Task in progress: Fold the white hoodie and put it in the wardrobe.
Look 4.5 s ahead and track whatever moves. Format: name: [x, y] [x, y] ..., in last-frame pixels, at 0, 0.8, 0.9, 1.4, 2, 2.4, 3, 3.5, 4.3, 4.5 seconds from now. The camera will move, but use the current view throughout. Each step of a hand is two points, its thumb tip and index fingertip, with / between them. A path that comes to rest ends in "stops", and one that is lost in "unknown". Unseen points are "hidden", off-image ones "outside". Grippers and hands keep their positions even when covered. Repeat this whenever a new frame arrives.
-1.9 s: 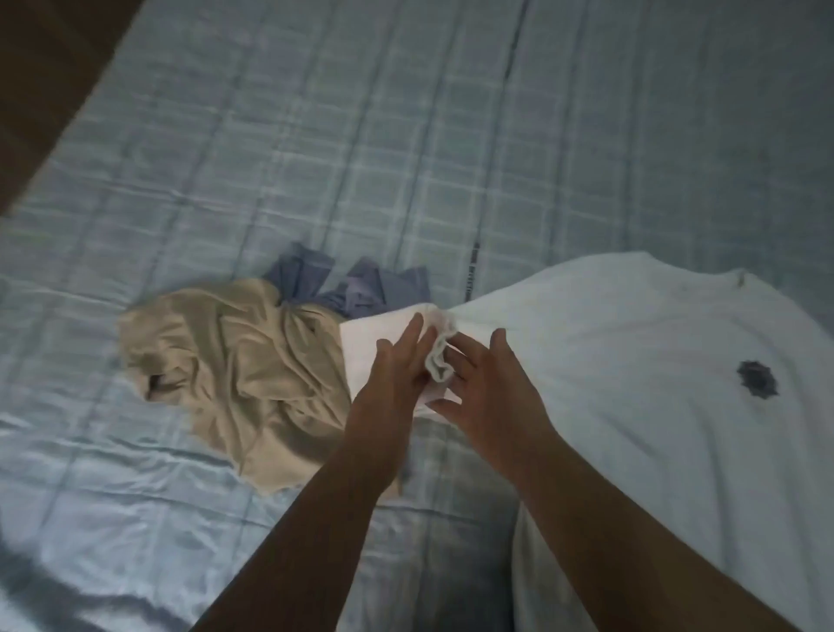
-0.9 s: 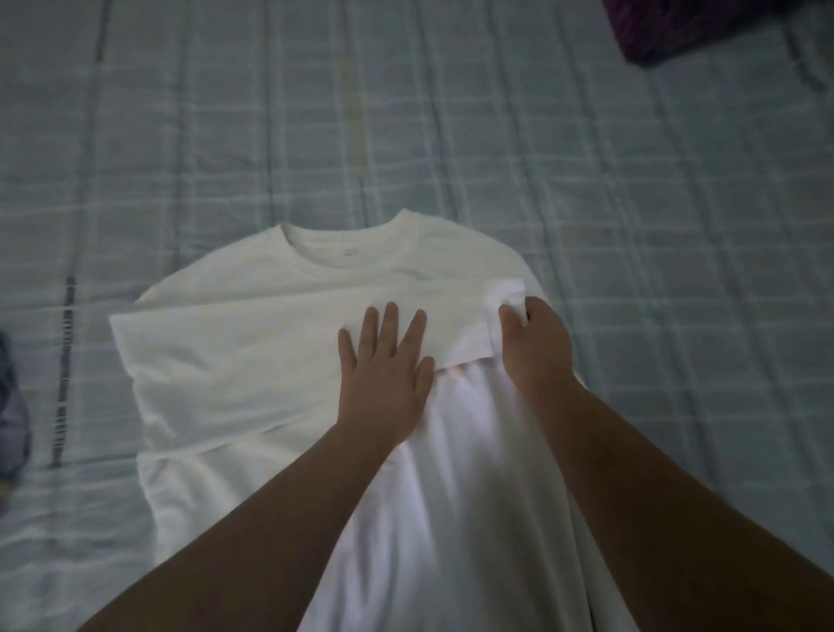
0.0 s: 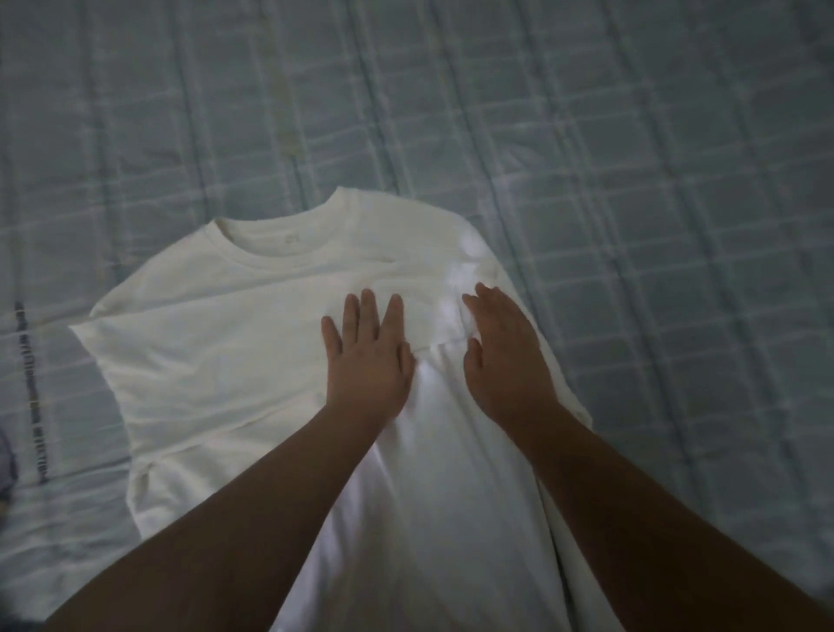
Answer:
white sweatshirt with mandala print: [371, 443] [381, 475] [393, 476] [375, 449] [422, 427] [398, 416] [514, 392] [474, 362] [399, 426] [363, 425]
left hand: [401, 344]/[391, 298] [677, 480]/[654, 492] [695, 461]/[694, 476] [644, 490]/[632, 487] [708, 415]/[723, 425] [659, 467]/[675, 476] [712, 420]/[694, 408] [692, 402]/[699, 350] [549, 322]/[555, 326] [411, 305]/[422, 293]
right hand: [476, 343]/[471, 300] [689, 534]/[700, 530] [699, 550]/[708, 528] [696, 519]/[718, 483] [825, 572]/outside [774, 505]/[793, 508] outside outside [626, 361]/[598, 343] [468, 344]/[481, 297]

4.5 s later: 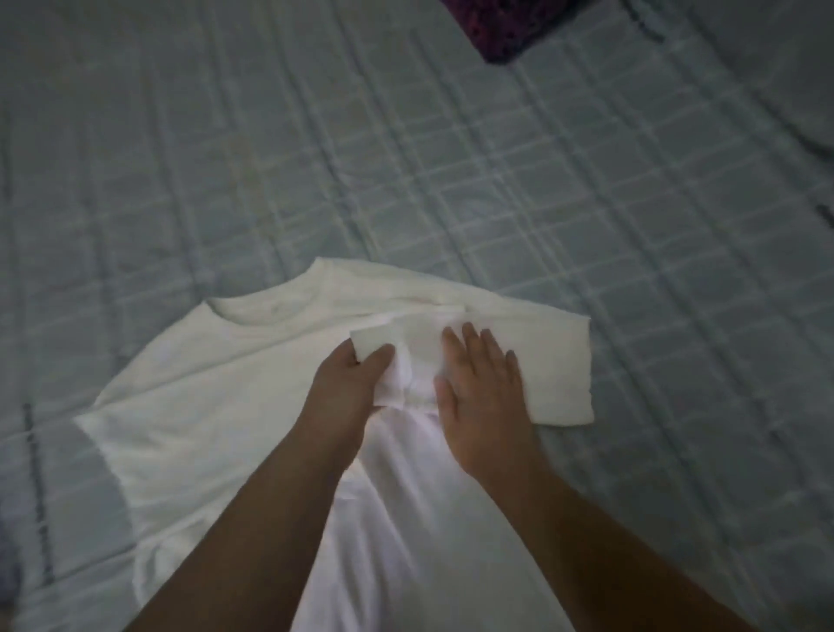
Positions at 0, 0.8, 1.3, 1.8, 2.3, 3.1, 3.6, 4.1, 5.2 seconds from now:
white sweatshirt with mandala print: [358, 469] [337, 477] [345, 507] [339, 490] [332, 534] outside outside [293, 554] [323, 475]
left hand: [389, 349]/[398, 337] [121, 463]/[112, 482] [148, 540]/[109, 529] outside outside outside outside outside [210, 607]/[193, 553]
right hand: [447, 377]/[454, 333] [246, 425]/[252, 377] [309, 473]/[310, 419] outside/[557, 593] outside outside outside [447, 362]/[452, 350] [442, 480]/[450, 425]

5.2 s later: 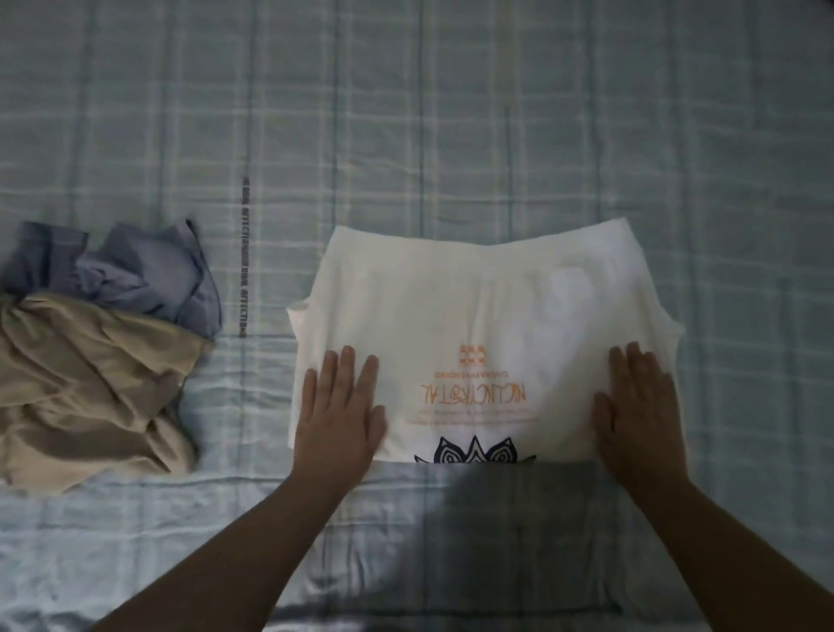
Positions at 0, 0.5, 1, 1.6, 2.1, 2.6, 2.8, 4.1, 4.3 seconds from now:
white sweatshirt with mandala print: [482, 349] [480, 355] [480, 355] [480, 355] [498, 352] [497, 362] [475, 362] [368, 354] [381, 351]
left hand: [376, 407]/[366, 362] [368, 417]/[360, 372] [464, 398]/[460, 365] [660, 333]/[651, 285] [713, 333]/[652, 307] [655, 313]/[676, 280] [569, 289]/[603, 261] [327, 380]/[330, 330] [357, 396]/[348, 347]
right hand: [604, 395]/[622, 355] [607, 410]/[626, 370] [651, 417]/[654, 382] [620, 435]/[634, 399] [655, 427]/[669, 412] [646, 429]/[646, 414] [577, 432]/[592, 385] [394, 384]/[399, 344] [401, 389]/[423, 341]

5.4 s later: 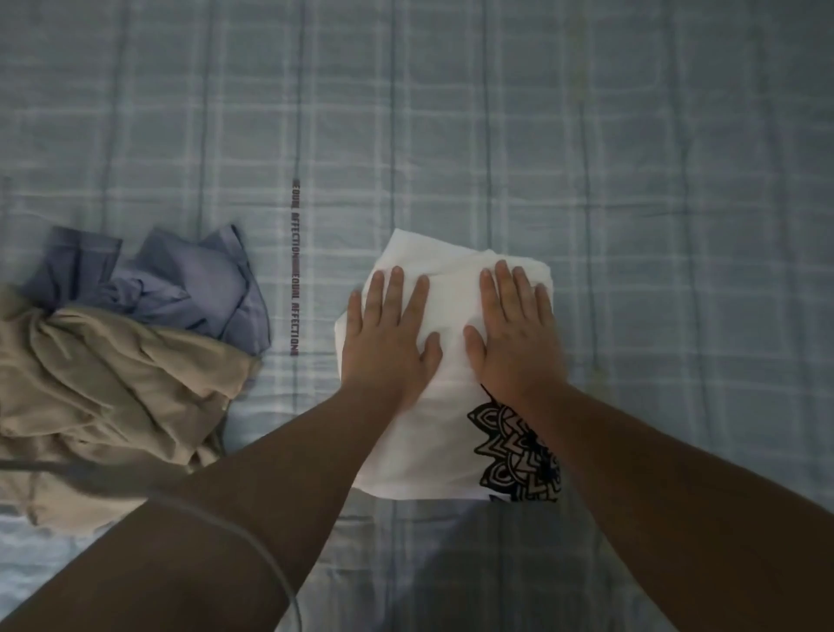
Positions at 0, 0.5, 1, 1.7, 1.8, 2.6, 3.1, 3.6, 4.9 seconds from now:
white sweatshirt with mandala print: [450, 371] [450, 371] [448, 368] [452, 425] [458, 411] [461, 372] [458, 360] [456, 361] [462, 379]
left hand: [434, 332]/[416, 279] [430, 495]/[416, 389] [390, 485]/[399, 389] [383, 495]/[394, 461] [372, 443]/[386, 428] [375, 350]/[354, 341] [372, 333]/[342, 321] [445, 389]/[438, 335] [379, 372]/[379, 372]
right hand: [473, 328]/[493, 276] [487, 457]/[501, 376] [503, 492]/[490, 399] [548, 519]/[517, 464] [554, 452]/[536, 436] [555, 369]/[567, 351] [544, 331]/[556, 348] [484, 376]/[500, 322] [550, 359]/[535, 369]

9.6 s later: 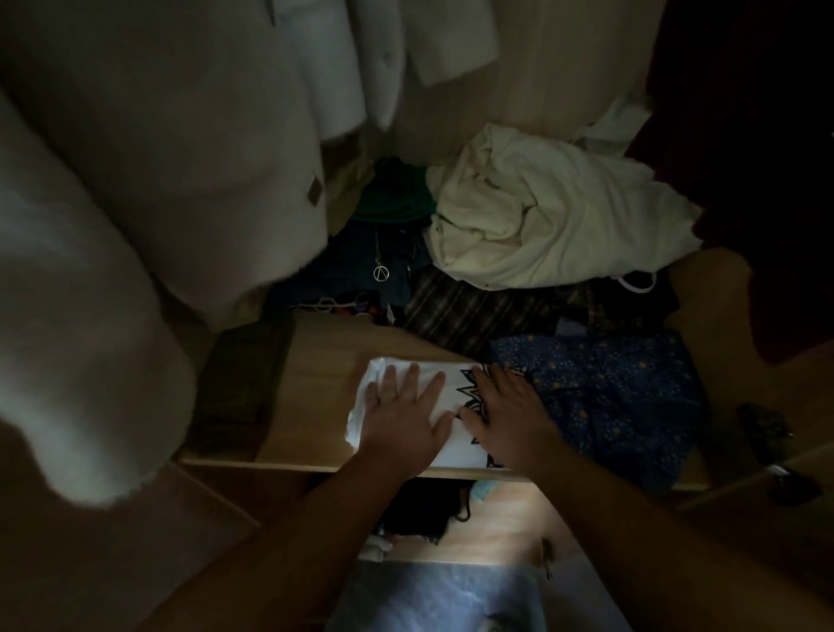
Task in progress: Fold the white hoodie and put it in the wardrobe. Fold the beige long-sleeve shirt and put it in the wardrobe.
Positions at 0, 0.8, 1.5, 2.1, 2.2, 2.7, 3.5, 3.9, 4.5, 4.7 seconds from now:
left hand: [448, 410]/[435, 370] outside unknown
right hand: [462, 408]/[478, 365] outside unknown

